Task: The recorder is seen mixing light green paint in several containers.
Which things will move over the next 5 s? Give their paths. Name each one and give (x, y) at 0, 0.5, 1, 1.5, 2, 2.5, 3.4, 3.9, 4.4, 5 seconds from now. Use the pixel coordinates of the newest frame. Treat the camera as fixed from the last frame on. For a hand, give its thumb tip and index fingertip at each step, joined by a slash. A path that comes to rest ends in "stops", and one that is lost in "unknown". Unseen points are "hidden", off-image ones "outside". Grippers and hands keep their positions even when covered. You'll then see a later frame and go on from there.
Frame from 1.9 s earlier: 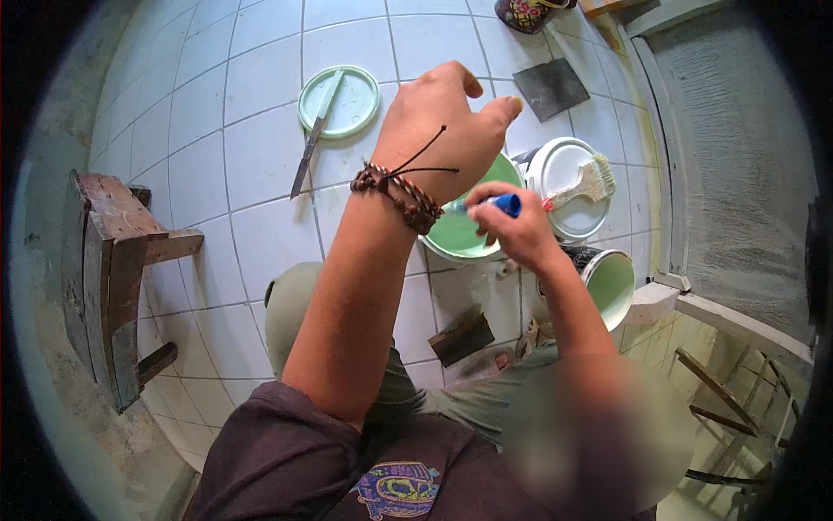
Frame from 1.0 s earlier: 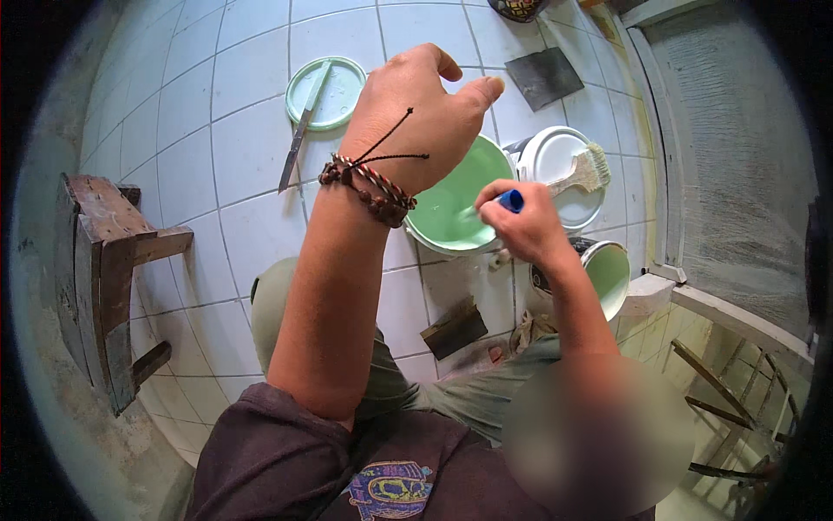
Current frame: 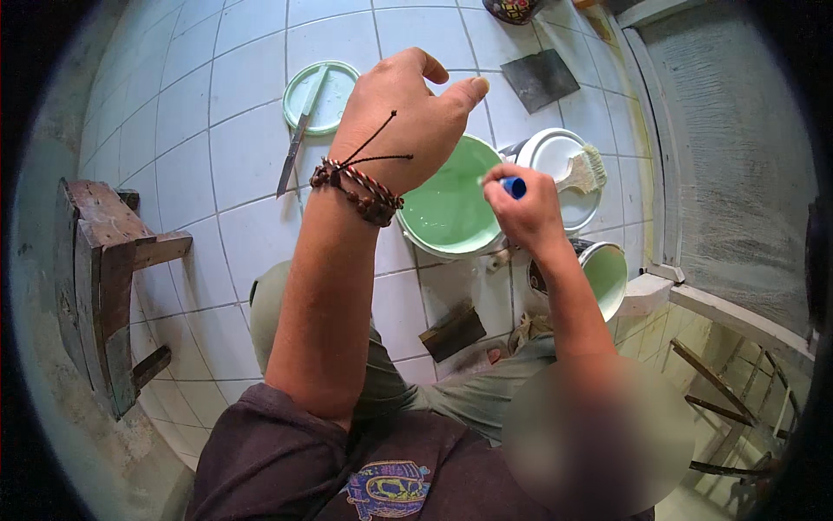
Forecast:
blue paint-coated stirring stick: (502, 185) (491, 208) (470, 213) (461, 198) (463, 196) (481, 189) (480, 212) (475, 190) (503, 187) (466, 210)
left hand: (477, 85)/(428, 79) (484, 90)/(432, 87) (486, 97)/(434, 90) (485, 94)/(445, 91) (501, 99)/(455, 95) (486, 90)/(436, 86) (489, 89)/(435, 87) (480, 84)/(431, 85) (479, 90)/(433, 88) (471, 90)/(428, 88)
right hand: (488, 185)/(486, 183) (479, 204)/(480, 204) (461, 215)/(458, 214) (446, 201)/(445, 199) (452, 198)/(450, 196) (471, 194)/(469, 189) (473, 213)/(468, 210) (471, 199)/(465, 196) (485, 186)/(483, 185) (462, 211)/(460, 207)

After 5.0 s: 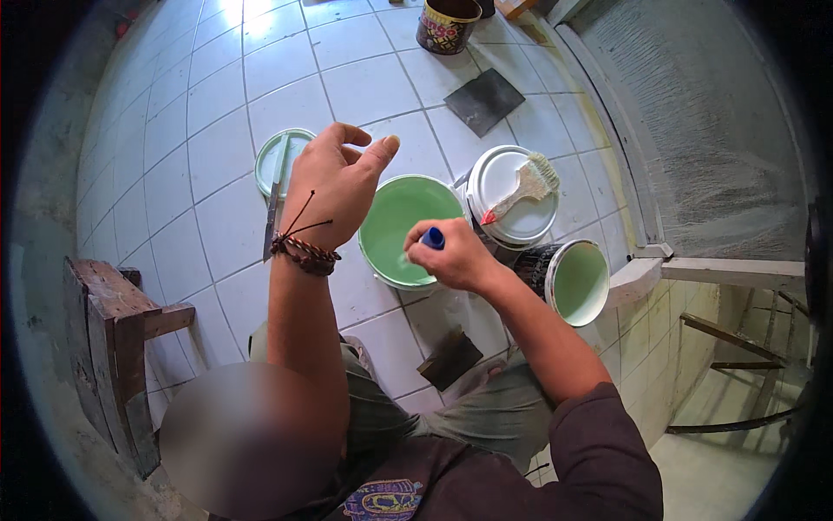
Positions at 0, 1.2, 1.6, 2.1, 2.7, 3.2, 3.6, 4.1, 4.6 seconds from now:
blue paint-coated stirring stick: (424, 244) (424, 215) (431, 204) (445, 209) (419, 221) (450, 207) (445, 216) (423, 227) (443, 203)
right hand: (419, 245)/(419, 242) (419, 219)/(416, 219) (424, 217)/(420, 217) (431, 216)/(431, 213) (415, 226)/(414, 228) (432, 214)/(430, 214) (431, 218)/(430, 218) (424, 224)/(419, 226) (429, 212)/(427, 209)

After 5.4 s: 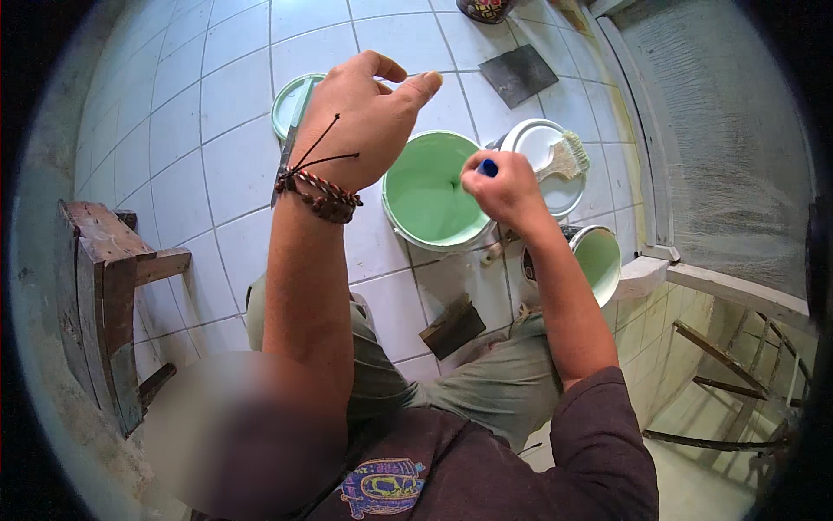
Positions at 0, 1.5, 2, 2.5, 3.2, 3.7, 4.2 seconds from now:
blue paint-coated stirring stick: (482, 169) (458, 185) (477, 196) (588, 222) (595, 220) (580, 206) (573, 201)
left hand: (438, 78)/(391, 85) (433, 77)/(388, 84) (444, 75)/(394, 77) (469, 88)/(421, 86) (456, 85)/(409, 86) (452, 88)/(409, 87) (444, 86)/(401, 86)
right hand: (462, 174)/(461, 174) (447, 189)/(448, 190) (486, 204)/(476, 205) (631, 270)/(624, 247) (647, 261)/(637, 233) (614, 232)/(607, 216) (607, 227)/(602, 212)

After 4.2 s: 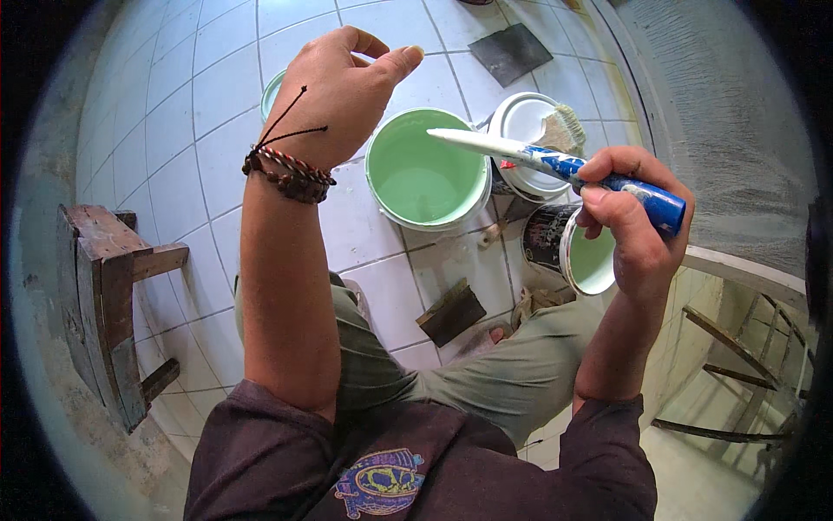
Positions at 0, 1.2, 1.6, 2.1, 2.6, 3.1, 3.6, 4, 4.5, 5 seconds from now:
blue paint-coated stirring stick: (557, 163) (559, 164) (558, 163) (556, 165) (556, 164) (559, 166) (556, 166) (557, 165) (556, 166) (535, 170)
left hand: (411, 54)/(374, 61) (413, 54)/(375, 61) (413, 54)/(374, 61) (409, 54)/(373, 60) (409, 52)/(371, 61) (401, 46)/(364, 57) (394, 44)/(357, 57) stops
right hand: (598, 190)/(591, 173) (597, 188)/(591, 173) (596, 186)/(591, 172) (594, 187)/(588, 172) (595, 189)/(589, 174) (593, 188)/(588, 173) (590, 188)/(585, 175) (591, 188)/(585, 175) (588, 187)/(581, 173) (552, 187)/(546, 175)

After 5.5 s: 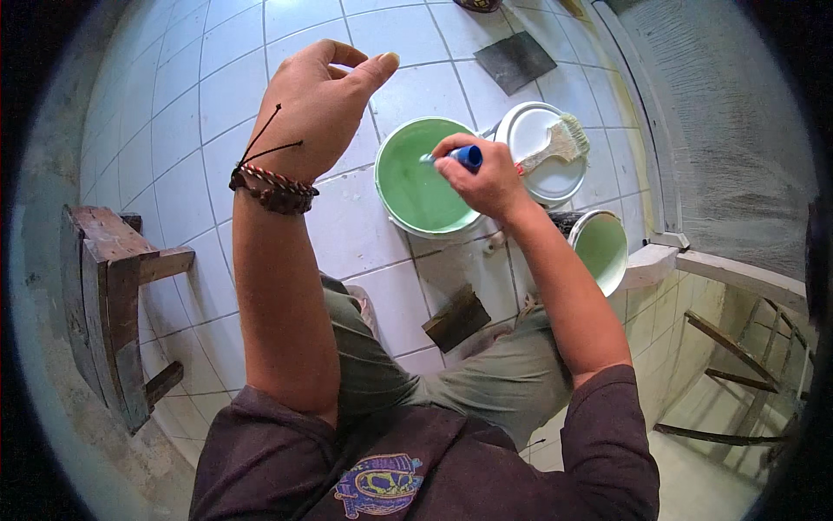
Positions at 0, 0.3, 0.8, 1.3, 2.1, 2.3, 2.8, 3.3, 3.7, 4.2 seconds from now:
blue paint-coated stirring stick: (452, 158) (454, 169) (449, 167) (439, 159) (441, 153) (459, 153) (453, 160) (466, 143) (470, 137) (473, 148)
left hand: (396, 58)/(354, 67) (394, 56)/(354, 65) (393, 60)/(358, 70) (392, 59)/(355, 69) (389, 71)/(359, 78) (386, 73)/(356, 81) (385, 63)/(350, 76) (390, 60)/(355, 71) (392, 61)/(359, 72) (384, 62)/(349, 74)
right hand: (443, 162)/(442, 161) (442, 173)/(445, 173) (435, 171)/(439, 171) (433, 160)/(431, 166) (437, 152)/(438, 162) (446, 155)/(456, 163) (442, 160)/(441, 167) (451, 146)/(453, 149) (451, 139)/(455, 145) (457, 152)/(457, 155)

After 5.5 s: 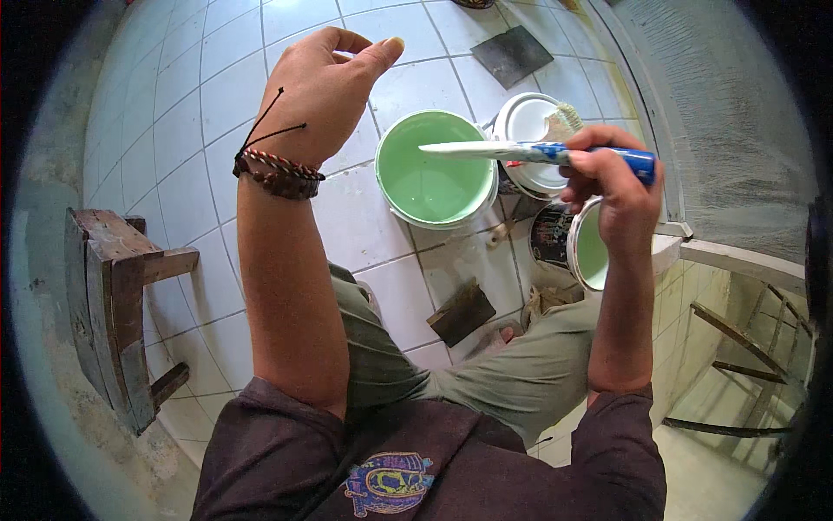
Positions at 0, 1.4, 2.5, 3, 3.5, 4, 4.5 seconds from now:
blue paint-coated stirring stick: (536, 152) (496, 100) (464, 104) (444, 110) (457, 115) (461, 112) (469, 114)
clear plastic cup: (466, 254) (466, 254) (528, 247) (615, 234) (572, 217) (563, 220) (604, 239)
left hand: (401, 45)/(361, 54) (503, 128)/(511, 89) (476, 78)/(468, 51) (464, 81)/(443, 55) (457, 82)/(445, 57) (458, 78)/(445, 50) (475, 88)/(459, 63)
right hand: (581, 148)/(571, 147) (486, 163)/(500, 142) (529, 243)/(555, 252) (604, 230)/(630, 207) (569, 239)/(570, 220) (557, 246)/(559, 226) (602, 254)/(614, 220)

